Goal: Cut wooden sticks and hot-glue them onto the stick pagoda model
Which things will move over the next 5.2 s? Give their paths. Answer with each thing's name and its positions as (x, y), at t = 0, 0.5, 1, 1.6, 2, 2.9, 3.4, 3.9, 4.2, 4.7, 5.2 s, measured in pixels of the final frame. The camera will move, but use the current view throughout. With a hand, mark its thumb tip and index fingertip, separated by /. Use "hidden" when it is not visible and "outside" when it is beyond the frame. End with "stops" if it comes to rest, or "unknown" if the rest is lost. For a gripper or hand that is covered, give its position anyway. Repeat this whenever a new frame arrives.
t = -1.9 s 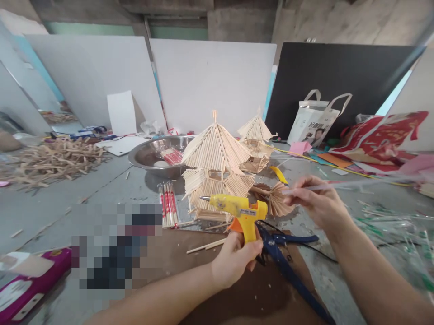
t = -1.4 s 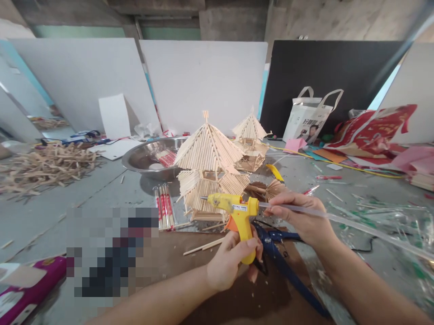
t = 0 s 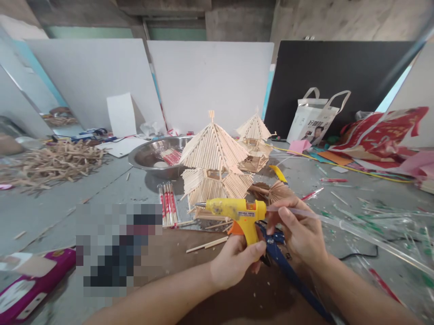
yellow hot glue gun: (243, 212) (248, 218) (245, 213) (247, 217) (265, 227) (292, 201) (295, 200) stops
long translucent glue stick: (346, 227) (351, 245) (350, 250) (351, 226) (338, 248) (370, 221) (374, 221) (377, 221) (376, 221) (369, 220) (370, 219)
left hand: (266, 244)/(263, 253) (270, 251)/(265, 263) (269, 248)/(266, 258) (271, 253)/(266, 262) (289, 274)/(284, 268) (238, 245)/(238, 245) (236, 237)/(235, 241) (244, 246)/(238, 243) (241, 254)/(239, 252) (258, 269)/(263, 260) (258, 270)/(256, 272)
right hand: (282, 213)/(279, 210) (280, 214)/(280, 231) (282, 222)/(278, 210) (278, 220)/(278, 213) (264, 248)/(249, 236) (284, 212)/(274, 210) (286, 210)/(279, 207) stops

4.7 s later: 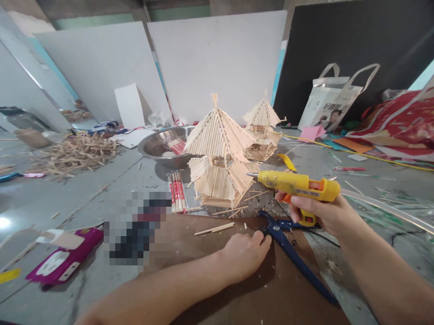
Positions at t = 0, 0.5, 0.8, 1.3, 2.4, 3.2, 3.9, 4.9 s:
yellow hot glue gun: (303, 188) (303, 188) (303, 187) (304, 186) (291, 191) (296, 190) (304, 188) (303, 189)
long translucent glue stick: (387, 207) (387, 206) (388, 206) (390, 206) (377, 234) (378, 225) (388, 225) (388, 226)
tiny cut wooden stick piece: hidden hidden hidden hidden (255, 207) (252, 211) hidden (252, 216)
left hand: (262, 252)/(267, 244) (262, 253)/(259, 254) (259, 256)/(262, 254) (262, 235)/(262, 240) (253, 209)/(255, 207) (256, 216)/(256, 210) (244, 236)/(252, 236) (256, 220)/(258, 217)
right hand: (293, 198)/(285, 194) (293, 198)/(286, 193) (293, 198)/(287, 194) (294, 195)/(286, 193) (277, 204)/(273, 191) (279, 201)/(275, 192) (286, 200)/(282, 191) (284, 200)/(280, 193)

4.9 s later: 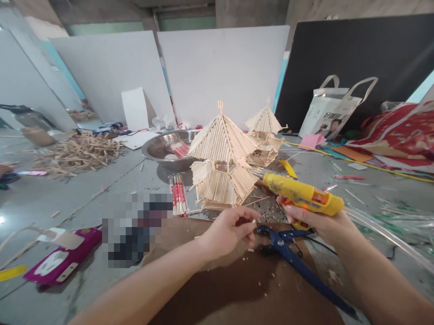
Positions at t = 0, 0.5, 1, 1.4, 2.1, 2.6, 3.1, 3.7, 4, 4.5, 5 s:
yellow hot glue gun: (305, 196) (312, 200) (303, 209) (306, 203) (290, 211) (307, 203) (309, 212) (305, 214) (305, 214) (307, 212) (319, 204)
long translucent glue stick: (388, 235) (392, 226) (390, 229) (389, 251) (374, 258) (394, 246) (395, 228) (392, 231) (393, 231) (395, 229) (407, 226)
tiny cut wooden stick piece: (254, 221) (242, 200) (244, 204) (249, 206) (257, 214) (252, 210) (246, 203) (247, 204) (247, 203) (247, 203) (243, 198)
left hand: (257, 226)/(259, 222) (243, 204)/(248, 196) (242, 203)/(241, 205) (251, 211)/(252, 204) (257, 217)/(256, 222) (254, 215)/(250, 219) (246, 208)/(243, 213) (246, 208)/(241, 213) (246, 209)/(241, 213) (247, 209)/(243, 214) (242, 202)/(238, 210)
right hand: (286, 207)/(282, 199) (297, 213)/(290, 207) (297, 226)/(288, 220) (285, 215)/(281, 206) (272, 224)/(269, 214) (289, 218)/(282, 208) (305, 230)/(301, 224) (298, 232)/(303, 227) (296, 231)/(305, 228) (298, 231)/(300, 225) (308, 217)/(310, 218)

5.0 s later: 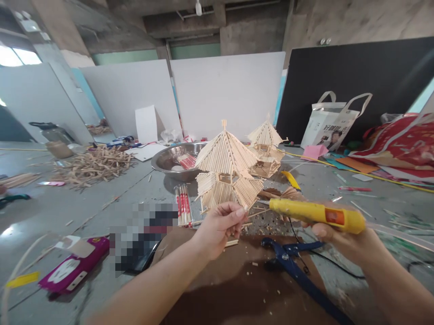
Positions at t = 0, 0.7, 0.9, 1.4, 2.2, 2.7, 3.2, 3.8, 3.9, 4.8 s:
yellow hot glue gun: (319, 215) (331, 205) (331, 206) (329, 207) stops
long translucent glue stick: (400, 237) (406, 236) (406, 235) (405, 236) (408, 239) (412, 239) (412, 239) (411, 240) (410, 240) (407, 239)
tiny cut wooden stick piece: (246, 209) (222, 126) stops
left hand: (246, 212)/(242, 219) (220, 130)/(221, 133) (221, 129)/(221, 132) (221, 128)/(222, 131) (222, 128)/(221, 132) (223, 128)/(218, 129) (224, 129)/(219, 128) (223, 126)/(224, 123) stops
right hand: (308, 227)/(311, 228) (324, 210)/(312, 211) (323, 210)/(312, 212) (321, 212)/(309, 212) (320, 212)/(309, 213) (319, 212)/(309, 210) (319, 212)/(306, 200) (319, 212)/(305, 197) stops

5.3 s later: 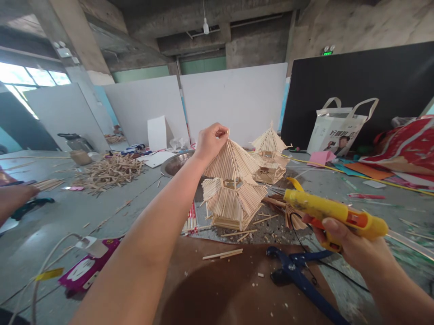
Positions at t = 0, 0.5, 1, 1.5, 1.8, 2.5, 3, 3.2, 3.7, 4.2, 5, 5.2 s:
long translucent glue stick: (411, 245) (410, 244) (413, 244) (415, 242) (412, 239) (405, 237) (406, 237) (406, 238) (413, 240) (416, 240) (411, 237) (406, 237)
left hand: (227, 135)/(228, 133) (232, 138)/(226, 140) (234, 139)/(229, 138) (231, 138)/(228, 138) (231, 139)/(232, 138) (231, 127)/(235, 135) (229, 123)/(235, 134) (234, 132)/(234, 127) (229, 128)/(227, 126) (263, 267)/(261, 271) (257, 263)/(259, 265) (255, 258)/(257, 262)
right hand: (320, 218)/(310, 199) (321, 218)/(309, 201) (321, 218)/(313, 201) (323, 215)/(309, 203) (324, 214)/(313, 206) (320, 216)/(312, 213) (321, 215)/(313, 213) (321, 214)/(313, 211) (326, 215)/(316, 214) (331, 217)/(322, 217) (328, 215)/(316, 212) (326, 215)/(315, 211)

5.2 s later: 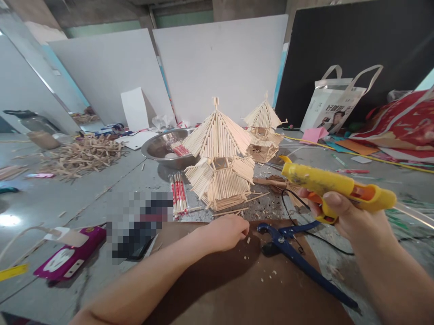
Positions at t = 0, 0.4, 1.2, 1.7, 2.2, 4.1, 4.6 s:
yellow hot glue gun: (332, 187) (330, 189) (310, 212) (303, 215) (304, 215) hidden (302, 185)
long translucent glue stick: (415, 215) (409, 215) (393, 226) (386, 227) (386, 227) hidden (365, 175)
tiny cut wooden stick piece: hidden hidden (240, 199) (241, 203) (242, 202) (214, 188) (247, 187)
left hand: (244, 236)/(246, 240) (253, 245)/(248, 244) (240, 201)/(236, 207) (242, 203)/(239, 209) (242, 204)/(240, 209) (214, 189)/(211, 199) (247, 188)/(241, 196)
right hand: (324, 194)/(310, 190) (320, 194)/(306, 190) (298, 229)/(302, 223) (292, 232)/(299, 225) (292, 232)/(299, 225) unknown

